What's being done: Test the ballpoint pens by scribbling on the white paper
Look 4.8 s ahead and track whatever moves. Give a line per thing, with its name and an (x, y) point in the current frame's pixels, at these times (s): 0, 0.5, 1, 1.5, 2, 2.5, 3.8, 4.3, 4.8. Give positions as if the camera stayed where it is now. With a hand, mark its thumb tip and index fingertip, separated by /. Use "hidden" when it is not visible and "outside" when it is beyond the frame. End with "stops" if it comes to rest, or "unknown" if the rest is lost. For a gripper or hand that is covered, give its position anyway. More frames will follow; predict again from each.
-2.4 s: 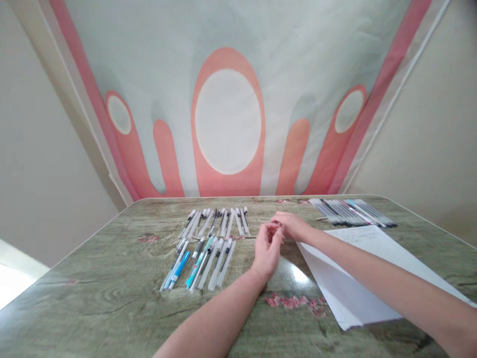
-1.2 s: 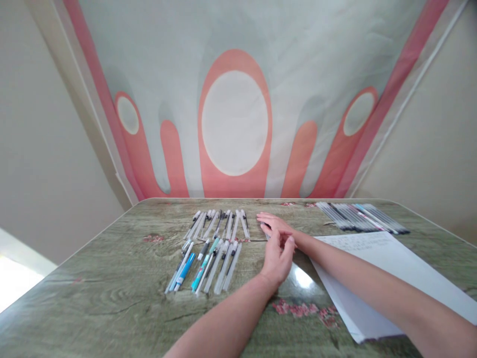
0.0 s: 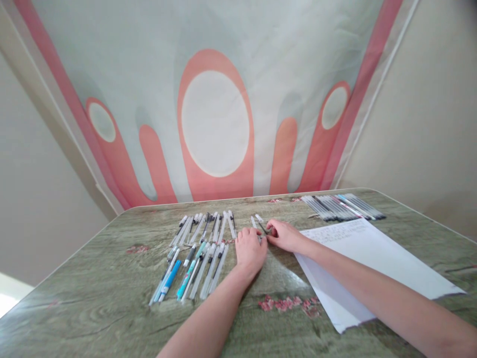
translucent white pen: (256, 227) (254, 226) (253, 217) (230, 221) (232, 221) (247, 221) (253, 225) stops
left hand: (263, 239)/(259, 236) (260, 240)/(256, 233) (254, 230)/(252, 221) (242, 223)/(243, 223) (244, 222)/(244, 223) (259, 225)/(258, 226) (261, 226)/(262, 227) stops
right hand: (270, 237)/(268, 231) (276, 240)/(271, 235) (278, 241)/(273, 237) (277, 236)/(272, 237) (280, 236)/(274, 238) (272, 232)/(269, 227) (280, 230)/(278, 228) (273, 231)/(273, 229) (270, 229)/(271, 228)

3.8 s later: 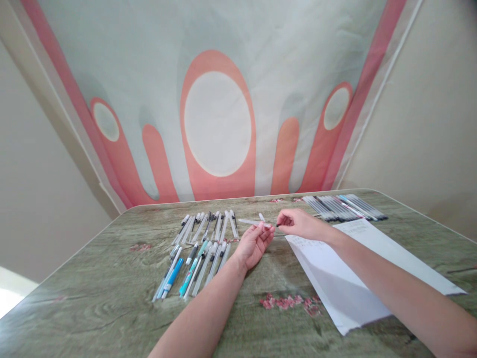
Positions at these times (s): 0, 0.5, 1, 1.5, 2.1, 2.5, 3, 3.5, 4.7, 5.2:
translucent white pen: (255, 224) (255, 224) (255, 224) (253, 223) (252, 223) (252, 223) (252, 222) (252, 223) (253, 223) (269, 229)
left hand: (262, 225)/(264, 226) (263, 225)/(263, 226) (263, 226)/(263, 225) (262, 225)/(261, 225) (262, 225)/(262, 225) (262, 225)/(261, 225) (263, 225)/(263, 225) (263, 226)/(262, 225) (264, 226)/(262, 225) (278, 236)/(280, 236)
right hand: (281, 229)/(280, 227) (274, 230)/(275, 228) (272, 228)/(272, 227) (272, 228)/(270, 227) (271, 225)/(273, 230) (270, 227)/(273, 230) (271, 225)/(275, 235) (269, 229)/(273, 230) (271, 226)/(274, 234) (277, 224)/(267, 220)

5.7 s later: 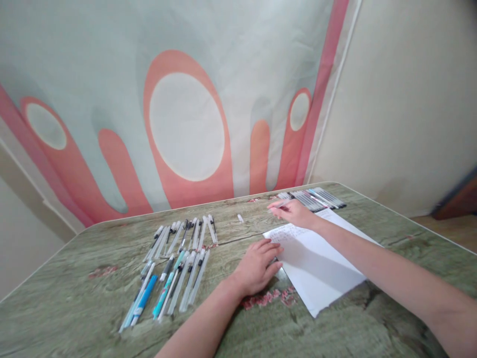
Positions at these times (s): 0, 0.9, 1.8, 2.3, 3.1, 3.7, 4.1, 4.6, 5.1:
translucent white pen: (281, 207) (343, 209) (343, 209) (343, 210) (270, 216) (248, 224) (248, 226) (249, 223) (253, 222)
left hand: (282, 266)/(287, 254) (280, 263)/(285, 255) (280, 263)/(285, 256) (280, 263)/(285, 255) (265, 248)/(271, 247) (233, 231)/(232, 227) (234, 232)/(232, 227) (234, 229)/(232, 225) (238, 230)/(241, 225)
right hand: (275, 212)/(270, 211) (328, 215)/(331, 219) (328, 215)/(331, 220) (330, 216)/(332, 219) (261, 218)/(258, 215) (241, 224)/(238, 223) (242, 225)/(238, 222) (240, 221)/(237, 217) (241, 226)/(242, 221)

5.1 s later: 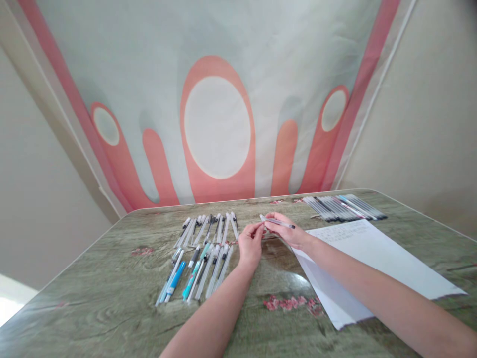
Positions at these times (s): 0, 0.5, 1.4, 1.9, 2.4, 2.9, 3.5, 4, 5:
translucent white pen: (279, 223) (282, 225) (292, 232) (290, 230) (290, 230) (290, 228) (282, 218) (266, 221) (287, 250)
small clear pen cap: (262, 217) (262, 217) (262, 217) (262, 217) (262, 217) (262, 217) (262, 217) (260, 209) (259, 229)
left hand: (263, 228)/(266, 224) (265, 228)/(265, 226) (260, 225)/(261, 226) (261, 225)/(261, 227) (261, 225)/(261, 228) (262, 226)/(262, 228) (252, 223)/(258, 229) (253, 224)/(259, 229) (257, 225)/(256, 226)
right hand: (267, 225)/(267, 220) (268, 225)/(270, 221) (273, 226)/(272, 226) (273, 226)/(273, 227) (273, 226)/(274, 228) (273, 226)/(274, 228) (272, 215)/(268, 214) (261, 223)/(257, 217) (271, 243)/(264, 240)

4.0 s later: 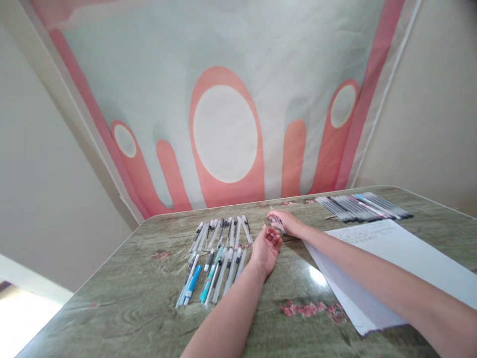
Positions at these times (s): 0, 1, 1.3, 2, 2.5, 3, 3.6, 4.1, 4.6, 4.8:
translucent white pen: (278, 223) (310, 252) (302, 247) (293, 240) (279, 231) (279, 232) (275, 229) (314, 199) (327, 206) (326, 202)
small clear pen cap: (271, 211) (273, 231) (271, 230) (265, 227) (264, 224) (263, 225) (261, 222) (303, 193) (317, 199) (317, 199)
left hand: (266, 227)/(272, 231) (269, 228)/(269, 228) (272, 228)/(271, 229) (269, 227)/(261, 224) (274, 230)/(260, 220) (274, 230)/(260, 221) (272, 228)/(255, 220) (272, 228)/(261, 222) (275, 229)/(265, 222) (275, 229)/(266, 223)
right hand: (273, 225)/(269, 219) (285, 245)/(277, 242) (282, 242)/(277, 241) (285, 245)/(281, 242) (284, 245)/(275, 243) (285, 247)/(277, 243) (281, 244)/(273, 241) (316, 213)/(317, 210) (328, 213)/(331, 212) (326, 210)/(330, 205)

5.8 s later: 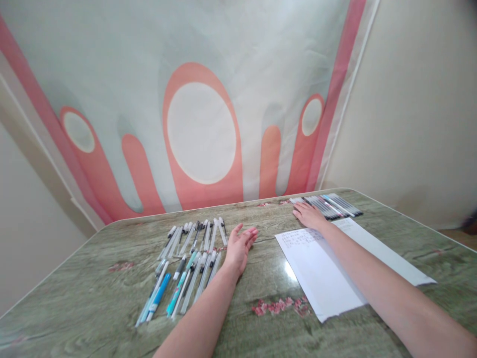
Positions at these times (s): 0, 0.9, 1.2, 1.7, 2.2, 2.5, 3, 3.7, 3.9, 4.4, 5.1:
translucent white pen: (223, 231) (223, 231) (222, 234) (231, 237) (238, 235) (243, 233) (238, 233) (243, 221) (227, 222) (214, 233) (227, 228)
thin black ink refill: hidden hidden hidden hidden hidden (247, 228) (257, 224) (256, 221) (253, 224) (248, 229) (245, 228)
left hand: (250, 232)/(242, 225) (241, 232)/(243, 234) (247, 235)/(249, 234) (259, 240)/(258, 235) (257, 239)/(256, 234) (245, 238)/(242, 231) (255, 243)/(249, 243) (244, 237)/(236, 225) (238, 231)/(238, 228) (226, 228)/(225, 229) (238, 227)/(236, 228)
right hand: (295, 211)/(294, 206) (238, 230)/(232, 224) (220, 231)/(215, 224) (229, 232)/(222, 228) (245, 240)/(238, 236) (249, 230)/(245, 225) (262, 228)/(259, 223) (260, 226)/(256, 221) (254, 229)/(250, 224) stops

